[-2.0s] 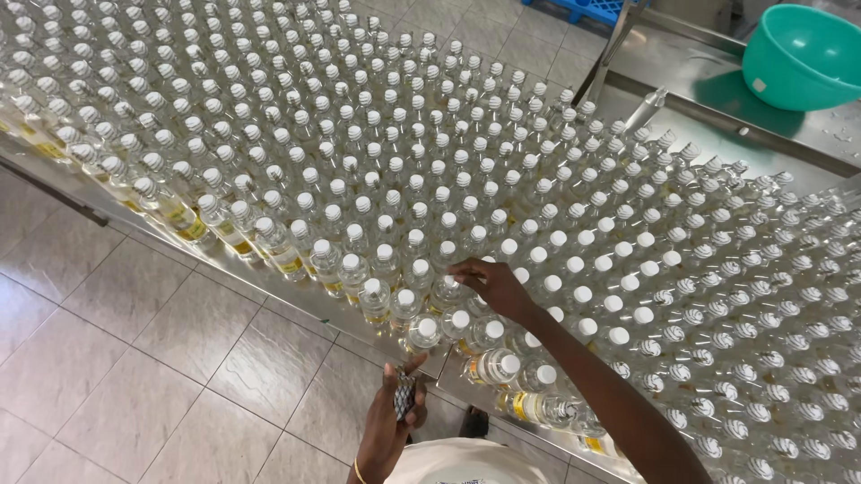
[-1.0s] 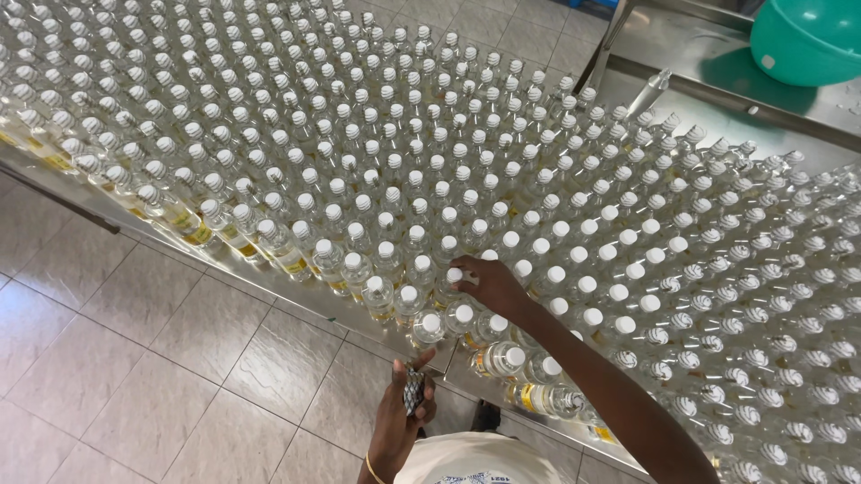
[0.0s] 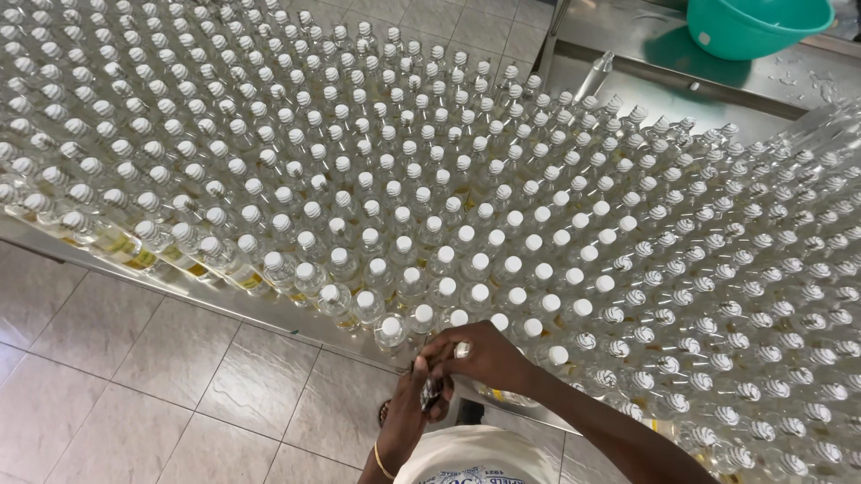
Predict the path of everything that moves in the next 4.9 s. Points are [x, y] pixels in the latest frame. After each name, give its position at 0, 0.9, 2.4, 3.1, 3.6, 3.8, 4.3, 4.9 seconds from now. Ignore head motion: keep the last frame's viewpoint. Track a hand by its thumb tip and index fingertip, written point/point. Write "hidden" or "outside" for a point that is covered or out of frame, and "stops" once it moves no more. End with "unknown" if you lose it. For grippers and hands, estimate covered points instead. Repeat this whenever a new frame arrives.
bundle of patterned plastic cap seals: [429, 393] [409, 388] [438, 392] [422, 378] [403, 382] stops
clear plastic cap seal: hidden hidden hidden [433, 323] [446, 252] [447, 255] [447, 256] hidden
left hand: [421, 356]/[454, 351] [390, 364]/[422, 347] [423, 359]/[459, 370] [404, 350]/[440, 340] [384, 355]/[421, 342] [388, 354]/[425, 340] [384, 356]/[422, 342] [396, 351]/[423, 377]
right hand: [430, 373]/[423, 355] [476, 230]/[465, 226] [437, 379]/[437, 371] [441, 317]/[431, 315] [455, 249]/[446, 244] [459, 261]/[445, 248] [447, 265]/[443, 247] [420, 380]/[411, 357]

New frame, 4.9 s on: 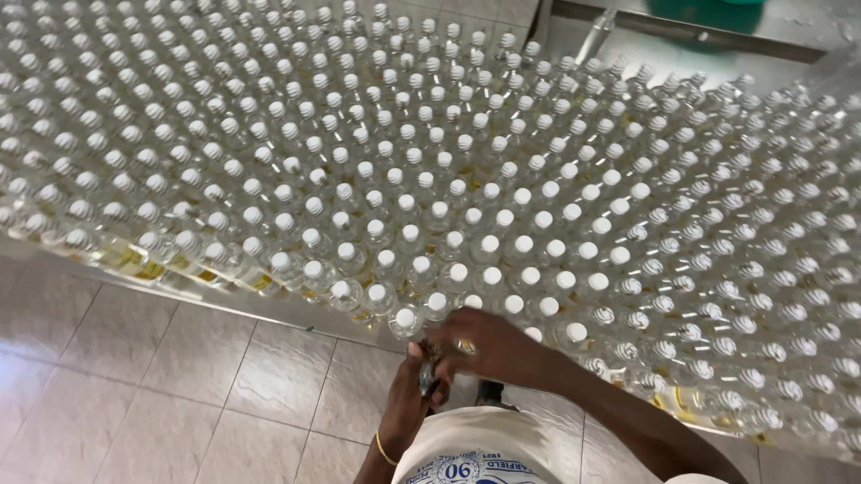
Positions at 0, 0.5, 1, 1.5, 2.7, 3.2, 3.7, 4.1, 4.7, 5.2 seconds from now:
bundle of patterned plastic cap seals: [428, 376] [468, 392] [512, 363] [528, 389] [540, 386] [515, 386] [474, 389] [476, 378] [467, 383] [500, 382]
clear plastic cap seal: hidden hidden [562, 266] [586, 161] [575, 170] [575, 171] [571, 173] [575, 172] [573, 173] [592, 173]
left hand: [411, 344]/[441, 367] [463, 357]/[478, 388] [498, 334]/[527, 325] [509, 367]/[530, 346] [522, 364]/[538, 342] [494, 361]/[520, 342] [455, 364]/[483, 346] [457, 352]/[490, 336] [450, 357]/[480, 339] [481, 349]/[517, 363]
right hand: [438, 371]/[427, 348] [475, 381]/[478, 364] [559, 268]/[554, 268] [577, 157]/[570, 152] [562, 185]/[560, 170] [564, 180]/[558, 170] [566, 185]/[560, 163] [561, 184]/[560, 156] [563, 185]/[558, 157] [505, 376]/[507, 361]

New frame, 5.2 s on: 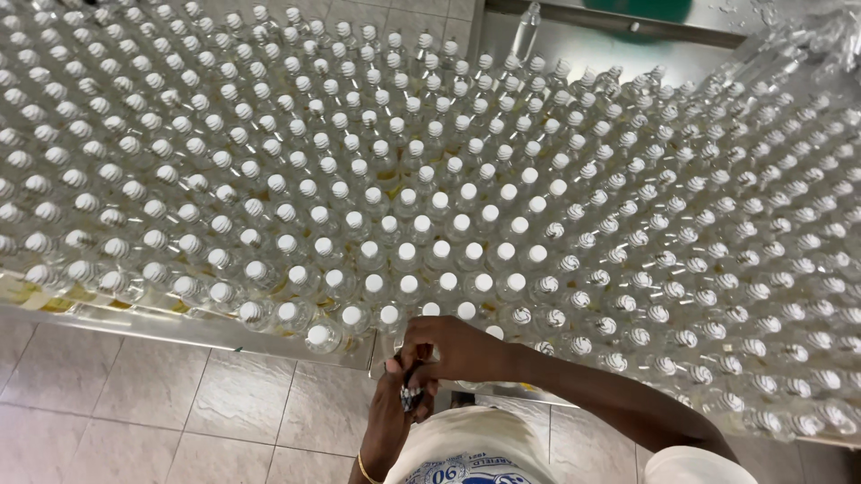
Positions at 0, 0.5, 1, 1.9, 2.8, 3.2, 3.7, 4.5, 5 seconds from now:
bundle of patterned plastic cap seals: [410, 390] [410, 386] [383, 401] [387, 395] [384, 398] [408, 387] [418, 391] [378, 402] [384, 395]
left hand: [389, 358]/[430, 368] [393, 360]/[427, 372] [359, 380]/[397, 352] [364, 370]/[400, 347] [359, 375]/[397, 350] [383, 363]/[421, 366] [399, 361]/[435, 375] [353, 379]/[388, 353] [359, 372]/[395, 349]
right hand: [409, 385]/[410, 369] [414, 359]/[401, 349] [468, 176]/[460, 166] [476, 177]/[469, 175] [464, 199]/[457, 175] [403, 397]/[393, 371] [416, 376]/[405, 357] [434, 185]/[428, 179] [446, 195]/[434, 183]

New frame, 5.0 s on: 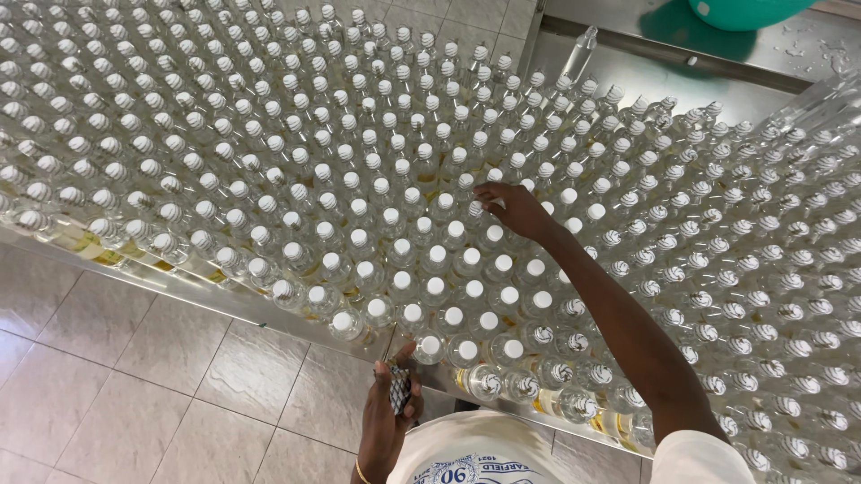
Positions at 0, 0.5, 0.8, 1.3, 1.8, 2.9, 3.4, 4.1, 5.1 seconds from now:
bundle of patterned plastic cap seals: [400, 390] [396, 390] [396, 390] [388, 395] [385, 397] [397, 408] [385, 392] [371, 390] [363, 386]
clear plastic cap seal: hidden hidden hidden hidden hidden hidden [436, 254] [460, 219] [464, 224]
left hand: [379, 363]/[416, 346] [376, 363]/[412, 347] [377, 364]/[413, 348] [368, 369]/[405, 350] [365, 370]/[404, 352] [385, 373]/[423, 385] [368, 365]/[409, 351] [353, 363]/[394, 350] [345, 358]/[388, 348]
right hand: [484, 204]/[474, 190] [474, 213]/[470, 198] [475, 217]/[471, 200] [473, 218]/[469, 200] [475, 217]/[466, 197] [401, 389]/[395, 384] [444, 252]/[435, 254] [467, 223]/[456, 213] [459, 237]/[454, 209]

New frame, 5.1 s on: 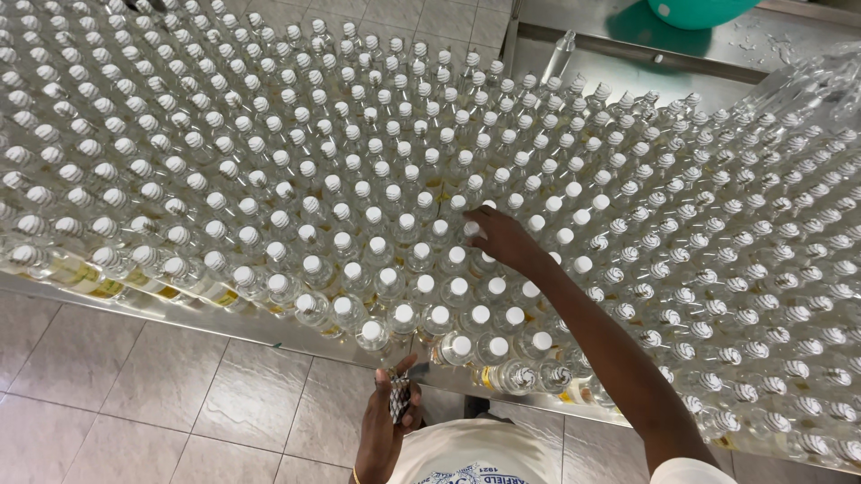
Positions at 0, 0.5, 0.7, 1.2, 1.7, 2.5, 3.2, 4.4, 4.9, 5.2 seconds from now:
bundle of patterned plastic cap seals: [398, 398] [401, 398] [402, 399] [399, 410] [398, 413] [442, 412] [463, 400] [432, 410] [427, 412] [422, 413]
clear plastic cap seal: hidden hidden hidden hidden hidden hidden [470, 364] [460, 254] stops
left hand: [379, 371]/[416, 357] [383, 369]/[421, 356] [385, 369]/[422, 354] [383, 380]/[420, 367] [381, 382]/[419, 369] [431, 376]/[462, 398] [442, 371]/[474, 393] [406, 390]/[440, 364] [402, 391]/[435, 366] [397, 393]/[430, 368]
right hand: [471, 241]/[464, 214] [474, 243]/[465, 212] [514, 210]/[505, 196] [509, 208]/[500, 189] [486, 212]/[477, 200] [442, 401]/[448, 392] [472, 357]/[459, 353] [465, 247]/[448, 246] [454, 264]/[444, 237] [455, 266]/[450, 247]

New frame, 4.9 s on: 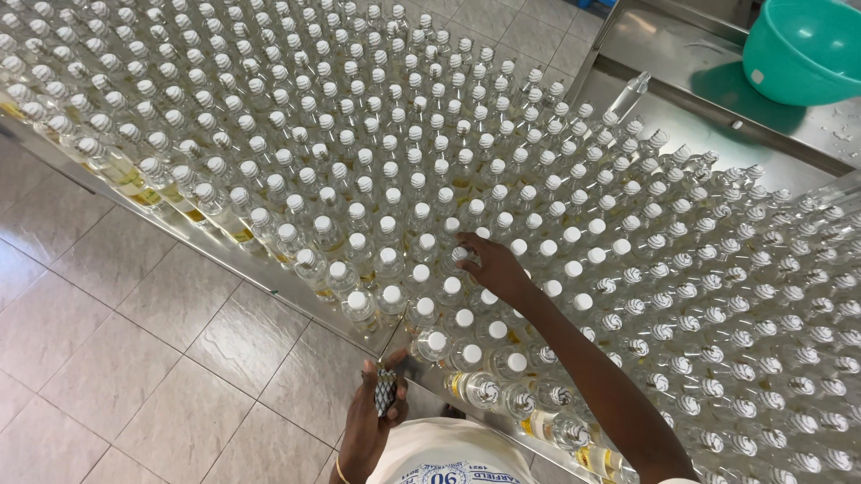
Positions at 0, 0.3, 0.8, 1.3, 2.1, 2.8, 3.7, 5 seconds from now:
bundle of patterned plastic cap seals: [385, 390] [381, 390] [379, 389] [384, 391] [409, 393] [369, 383] stops
left hand: [367, 362]/[407, 351] [362, 362]/[403, 352] [361, 362]/[402, 352] [366, 364]/[405, 355] [397, 358]/[436, 373] [351, 353]/[394, 340] stops
right hand: [457, 262]/[456, 235] [459, 265]/[459, 246] [460, 269]/[459, 249] [464, 267]/[453, 251] [412, 374]/[400, 356] [426, 268]/[420, 260] [424, 283]/[420, 265] [392, 305]/[392, 297]

